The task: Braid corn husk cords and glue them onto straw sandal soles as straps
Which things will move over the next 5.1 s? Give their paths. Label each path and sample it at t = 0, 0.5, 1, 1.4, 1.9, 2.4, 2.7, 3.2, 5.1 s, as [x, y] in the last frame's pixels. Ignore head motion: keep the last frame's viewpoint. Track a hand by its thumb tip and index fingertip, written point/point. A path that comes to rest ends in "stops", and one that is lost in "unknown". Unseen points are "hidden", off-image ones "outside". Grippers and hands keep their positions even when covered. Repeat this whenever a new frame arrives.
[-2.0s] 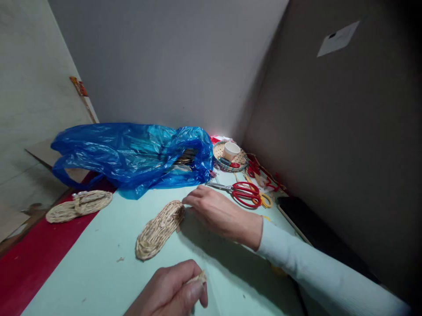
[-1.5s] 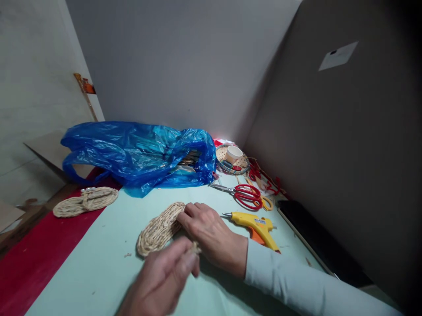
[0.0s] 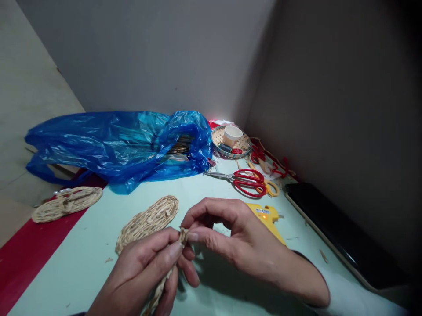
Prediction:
braided corn husk cord: [165, 276] [170, 278] [166, 280] [167, 277] [165, 276] [154, 279] [181, 248] [183, 251] [188, 251]
left hand: [189, 239]/[194, 264] [196, 244]/[188, 255] unknown
right hand: [182, 233]/[182, 237] [186, 242]/[192, 258] [188, 244]/[194, 258] [190, 240]/[194, 256] [187, 245]/[188, 254] [184, 265]/[179, 267] [183, 300]/[184, 295] [187, 245]/[192, 251] [192, 245]/[187, 248]

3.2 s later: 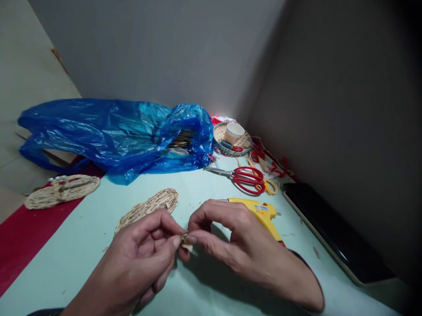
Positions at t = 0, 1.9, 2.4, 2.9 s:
braided corn husk cord: [185, 241] [189, 241] [174, 235] [159, 228]
yellow hot glue gun: [262, 212] [262, 212] [259, 212] [259, 220]
right hand: [190, 236]/[194, 242] [194, 236]/[188, 239] [257, 227]/[278, 239] [265, 243]/[267, 241]

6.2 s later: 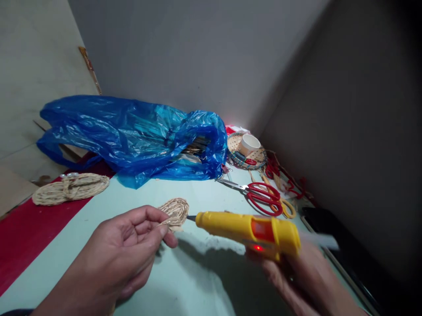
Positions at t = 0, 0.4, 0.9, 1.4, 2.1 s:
braided corn husk cord: [169, 225] [171, 228] [176, 243] [180, 245] [184, 249]
yellow hot glue gun: [260, 218] [261, 203] [257, 214] stops
left hand: [176, 226]/[168, 224] [184, 231]/[171, 232] [186, 242]/[176, 244] [191, 241]/[178, 253] [192, 244]/[179, 253]

